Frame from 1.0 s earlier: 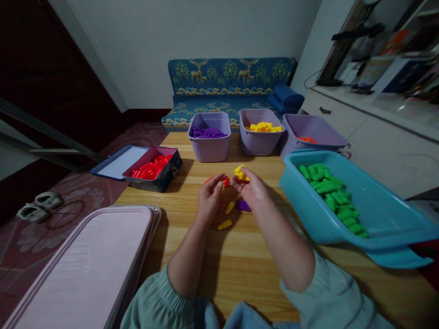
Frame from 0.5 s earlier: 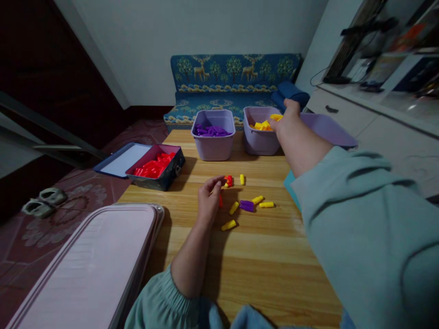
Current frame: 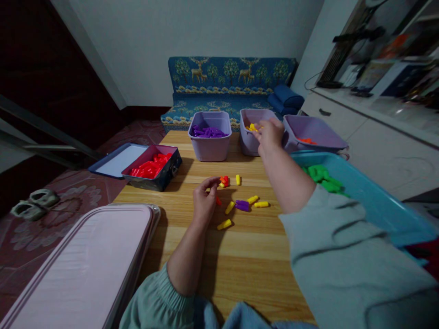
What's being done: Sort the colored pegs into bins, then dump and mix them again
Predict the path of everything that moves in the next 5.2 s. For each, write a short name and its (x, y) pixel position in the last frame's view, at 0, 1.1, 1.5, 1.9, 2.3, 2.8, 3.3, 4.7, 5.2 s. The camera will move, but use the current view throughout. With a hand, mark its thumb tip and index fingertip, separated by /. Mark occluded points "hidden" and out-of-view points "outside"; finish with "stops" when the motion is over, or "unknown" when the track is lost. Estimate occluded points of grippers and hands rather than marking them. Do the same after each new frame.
pair of purple pegs: (243, 206) (243, 206) (243, 206) (243, 206) (243, 206) (233, 189) stops
yellow peg: (230, 207) (230, 207) (230, 207) (230, 208) (229, 205) (223, 193) hidden (222, 189) (221, 193)
yellow peg: (261, 204) (261, 204) (261, 204) (261, 204) (243, 219) (237, 201) hidden hidden hidden
yellow peg: (252, 199) (252, 200) (251, 200) (263, 196) hidden hidden hidden hidden hidden
yellow peg: (238, 180) (250, 192) (254, 197) (268, 194) (257, 227) hidden hidden (277, 227) (277, 227)
left hand: (217, 184)/(221, 179) (218, 194)/(228, 184) (223, 193)/(226, 190) (228, 203)/(234, 200) (233, 212)/(234, 203) (226, 198)/(230, 187) (220, 185)/(219, 176) (216, 180)/(222, 174) (233, 199)/(232, 196)
right hand: (259, 122)/(258, 119) (250, 197)/(256, 199) (252, 205)/(245, 198) (263, 200)/(259, 196) (249, 226)/(249, 218) (233, 208)/(227, 202) (224, 212)/(222, 199) (244, 181)/(241, 174) (255, 194)/(257, 188)

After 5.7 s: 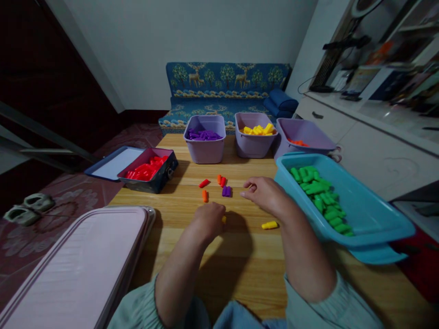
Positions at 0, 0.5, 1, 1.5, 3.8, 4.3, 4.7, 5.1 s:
yellow peg: (224, 219) (209, 194) (202, 193) (211, 198) hidden hidden hidden hidden
small bunch of yellow pegs: hidden hidden hidden (230, 186) (261, 128) hidden hidden hidden
left hand: (222, 225)/(221, 221) (216, 182)/(214, 186) (201, 182)/(209, 178) (220, 185)/(219, 184) (219, 187)/(215, 179) (216, 187)/(213, 179) (213, 185)/(211, 178) (203, 188)/(204, 182)
right hand: (241, 194)/(243, 188) (231, 195)/(231, 190) (256, 224)/(247, 216) (232, 178)/(232, 180) (266, 120)/(262, 118) unknown

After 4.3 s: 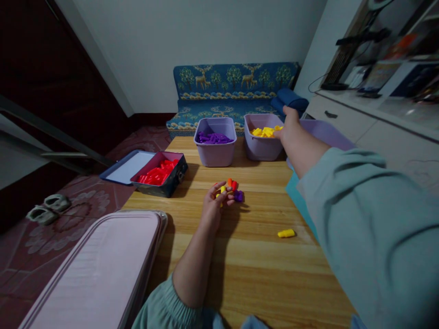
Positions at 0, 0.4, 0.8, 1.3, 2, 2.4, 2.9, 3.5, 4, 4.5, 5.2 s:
red peg: (235, 186) (235, 186) hidden hidden (242, 186) (235, 195) (242, 179) (240, 196) (241, 191) (231, 193) (242, 191)
orange peg: (230, 183) (230, 183) (230, 183) (230, 183) (230, 183) (230, 183) (230, 183) (235, 188) (248, 192) (238, 193) (245, 198)
yellow peg: (223, 189) (219, 189) hidden hidden (217, 200) (229, 204) (215, 197) (219, 201) (221, 201) stops
left hand: (228, 192)/(225, 183) (225, 190)/(223, 183) (214, 193)/(215, 187) (223, 199)/(222, 192) (213, 186)/(224, 182) (214, 182)/(233, 186) (211, 183)/(216, 182) (220, 186)/(222, 184) (240, 195)/(237, 190) (227, 187)/(228, 192) (218, 188)/(224, 188)

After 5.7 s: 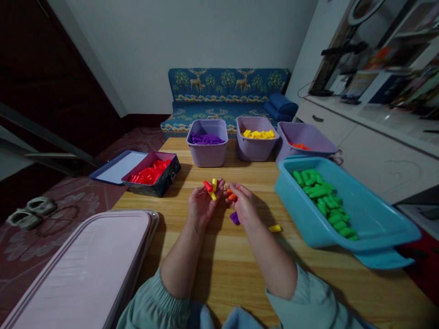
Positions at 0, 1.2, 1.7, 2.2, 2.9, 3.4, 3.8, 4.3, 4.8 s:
red peg: (229, 192) (236, 176) stops
yellow peg: (274, 228) (274, 228) (274, 228) (274, 228) (246, 208) (220, 192) (227, 186) (222, 190) (228, 189)
yellow peg: (213, 196) (231, 208) (231, 208) (231, 208) (230, 203) (217, 188) (225, 191) (218, 186) (227, 187)
left hand: (207, 187)/(213, 183) (217, 194)/(222, 190) (231, 199)/(225, 190) (231, 201)/(226, 193) (230, 206)/(231, 201) (221, 189)/(220, 186) (228, 195)/(229, 187) (219, 188)/(216, 184) (224, 190)/(223, 188)

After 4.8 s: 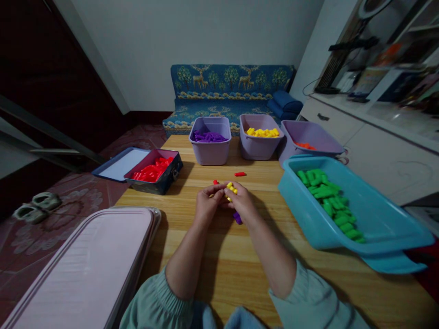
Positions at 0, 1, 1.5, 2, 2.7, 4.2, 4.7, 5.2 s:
pair of purple pegs: (237, 218) (237, 218) (237, 218) (237, 218) (236, 213) (211, 153) (204, 123) hidden
red peg: (216, 182) (216, 182) hidden hidden (213, 180) (243, 188) stops
yellow peg: (232, 188) (260, 143) hidden hidden hidden hidden hidden hidden
yellow peg: (230, 186) (259, 137) hidden hidden hidden hidden hidden hidden
left hand: (227, 189)/(226, 187) (222, 190)/(225, 186) (219, 190)/(222, 185) (242, 206)/(235, 191) (238, 220)/(243, 211) (208, 157)/(207, 152) (199, 124)/(200, 121) (205, 127)/(203, 122)
right hand: (224, 189)/(225, 185) (262, 134)/(260, 134) unknown

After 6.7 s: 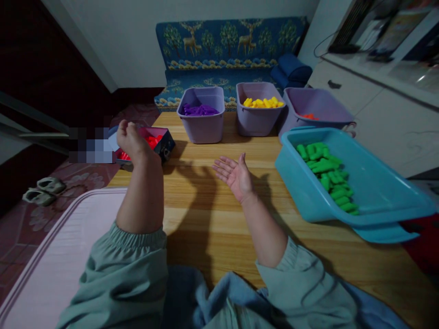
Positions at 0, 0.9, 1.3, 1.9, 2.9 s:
left hand: (137, 118)/(147, 119) (231, 169)/(231, 159) (220, 161)/(218, 176) (222, 165)/(220, 181) (217, 161)/(219, 177)
right hand: (244, 154)/(221, 159) (229, 156)/(221, 163) (208, 173)/(209, 179) (204, 174)/(212, 186) (216, 163)/(217, 175)

